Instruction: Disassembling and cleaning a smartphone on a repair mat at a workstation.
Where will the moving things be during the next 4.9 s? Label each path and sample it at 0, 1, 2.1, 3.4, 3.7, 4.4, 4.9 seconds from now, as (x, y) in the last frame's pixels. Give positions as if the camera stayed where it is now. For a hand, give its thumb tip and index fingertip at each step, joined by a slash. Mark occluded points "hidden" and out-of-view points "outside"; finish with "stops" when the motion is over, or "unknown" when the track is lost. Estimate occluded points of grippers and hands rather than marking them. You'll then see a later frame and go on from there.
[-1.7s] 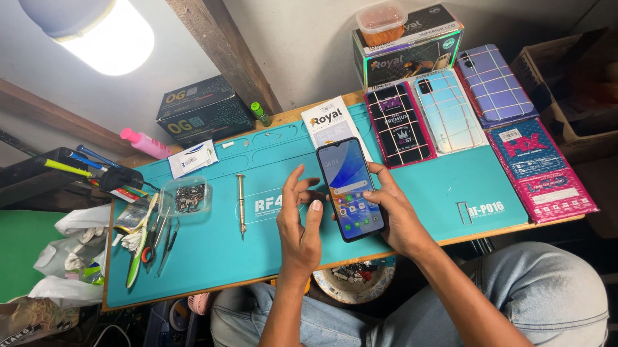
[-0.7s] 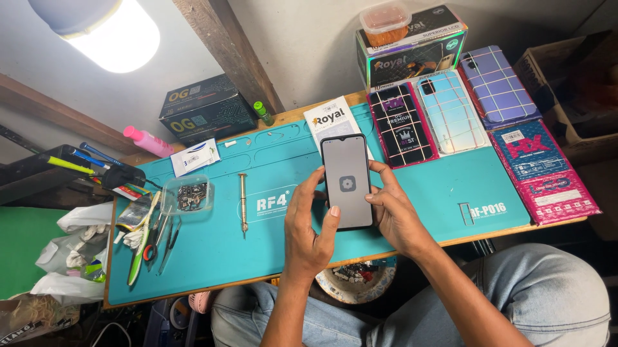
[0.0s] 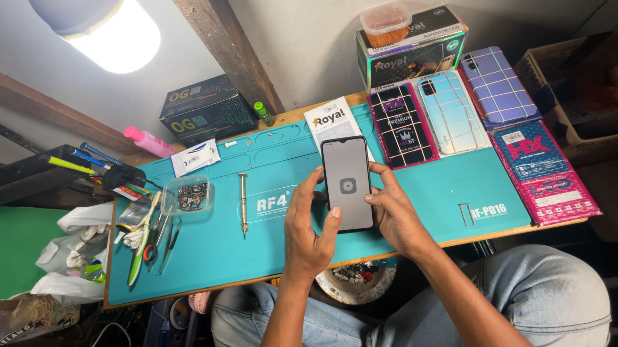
left hand: (337, 205)/(323, 167) (335, 205)/(323, 166) (331, 204)/(324, 166) (321, 198)/(331, 183) stops
right hand: (371, 196)/(365, 163) (364, 205)/(363, 162) (365, 192)/(362, 163) (361, 207)/(363, 161) (360, 212)/(362, 159) (364, 204)/(363, 162) (364, 205)/(363, 163)

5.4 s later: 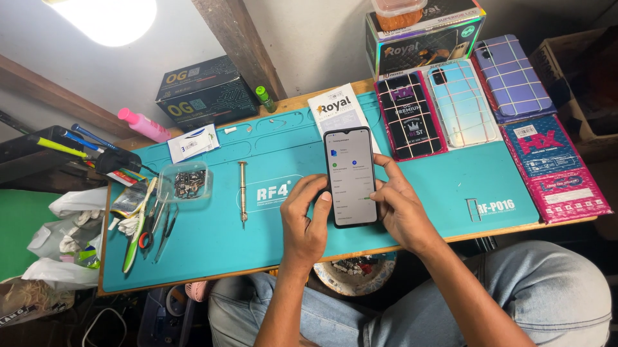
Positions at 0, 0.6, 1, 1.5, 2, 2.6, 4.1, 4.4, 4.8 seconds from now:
left hand: (323, 190)/(336, 178) (322, 190)/(337, 180) (325, 191)/(336, 180) (328, 193)/(338, 182) (333, 195)/(338, 182) (335, 196)/(337, 184) (321, 191)/(334, 181) (323, 192)/(334, 182) (332, 193)/(334, 182)
right hand: (374, 194)/(368, 155) (382, 192)/(368, 154) (382, 189)/(367, 153) (383, 188)/(367, 154) (382, 189)/(367, 153) (381, 190)/(368, 155) (371, 215)/(365, 152) stops

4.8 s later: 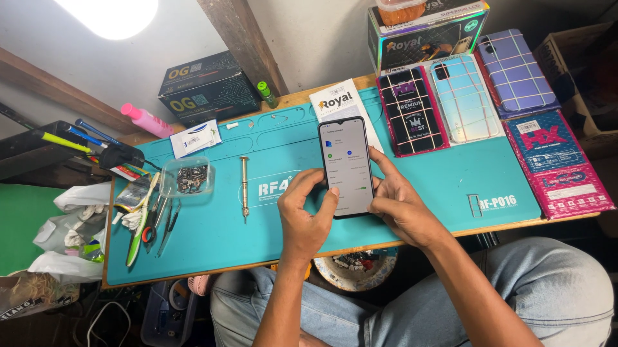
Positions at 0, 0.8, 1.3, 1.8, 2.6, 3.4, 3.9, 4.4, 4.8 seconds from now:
black smartphone: (347, 167) (348, 167) (358, 183) (373, 192) (366, 193) (346, 185) (341, 189) (352, 193) (353, 193)
left hand: (332, 188)/(335, 177) (327, 188)/(334, 178) (320, 186)/(335, 174) (320, 185)/(336, 171) (319, 185)/(335, 171) (322, 183)/(334, 177) (335, 184)/(325, 195) (320, 185)/(335, 190) (322, 186)/(337, 186)
right hand: (373, 211)/(367, 148) (374, 199)/(368, 148) (379, 178)/(372, 156) (365, 189)/(368, 174) (360, 193)/(365, 175) (379, 183)/(365, 167) (370, 192)/(356, 165) (362, 187)/(355, 169) (372, 181)/(361, 172)

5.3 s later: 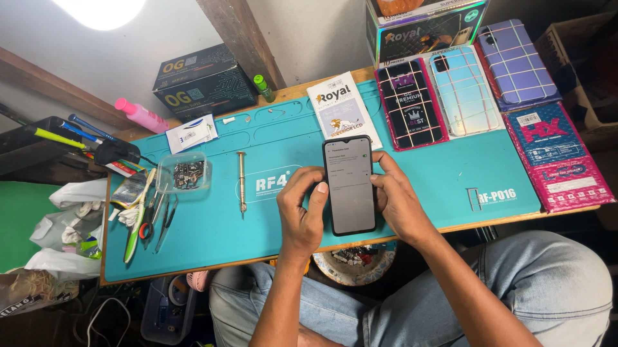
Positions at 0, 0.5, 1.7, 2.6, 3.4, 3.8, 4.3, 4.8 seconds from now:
black smartphone: (350, 185) (349, 184) (342, 167) (344, 168) (345, 169) (346, 174) (349, 183) (351, 185)
left hand: (320, 180)/(333, 184) (322, 181)/(332, 185) (317, 181)/(329, 170) (318, 180)/(331, 169) (318, 180)/(330, 170) (317, 179)/(329, 175) stops
right hand: (377, 180)/(363, 162) (374, 178)/(362, 162) (361, 211)/(361, 135) (371, 203)/(364, 139) (373, 189)/(367, 144) (370, 190)/(366, 149) (369, 180)/(365, 152) (383, 177)/(371, 159)

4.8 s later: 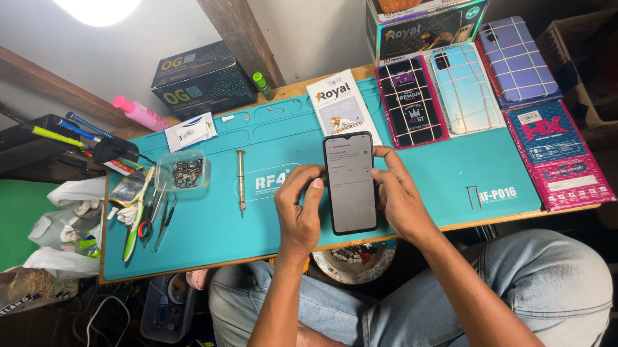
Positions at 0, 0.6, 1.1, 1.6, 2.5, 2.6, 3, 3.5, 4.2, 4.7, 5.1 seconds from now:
black smartphone: (351, 183) (349, 176) (349, 175) (369, 164) (347, 204) (346, 205) stops
left hand: (316, 178)/(332, 174) (315, 177)/(329, 170) (317, 177)/(330, 172) (316, 175)/(334, 170) (276, 147)/(338, 155) (277, 148)/(338, 158) (279, 147)/(333, 161) (282, 148)/(330, 162) (279, 150)/(335, 162) (280, 150)/(335, 163) (285, 151)/(337, 166)
right hand: (383, 175)/(371, 157) (381, 174)/(362, 142) (377, 168)/(363, 137) (399, 141)/(355, 143) (367, 181)/(342, 200) (363, 182)/(341, 202) (369, 183)/(349, 203) (369, 185)/(351, 204) (372, 184)/(353, 208) (373, 186)/(360, 212) (374, 187)/(362, 215)

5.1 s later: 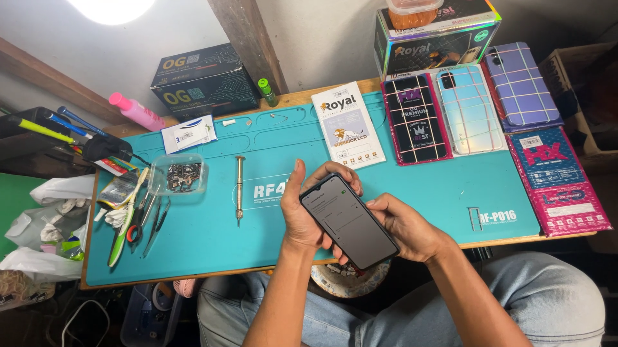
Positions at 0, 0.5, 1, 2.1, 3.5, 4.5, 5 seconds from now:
black smartphone: (349, 222) (350, 222) (350, 220) (366, 191) (263, 227) (245, 243) (287, 218)
white Royal LCD packet: (348, 125) (348, 125) (348, 125) (348, 125) (332, 123) (337, 194) (331, 187)
left hand: (295, 161)/(347, 180) (297, 162)/(345, 181) (293, 159)/(347, 176) (352, 169)/(350, 167) (278, 280)/(261, 229) (257, 305)/(242, 249) (309, 264)/(271, 218)
right hand: (377, 201)/(365, 228) (374, 199)/(356, 225) (377, 197)/(358, 223) (391, 171)/(362, 189) (322, 130)/(354, 76) (367, 187)/(356, 157) (360, 209)/(367, 175)

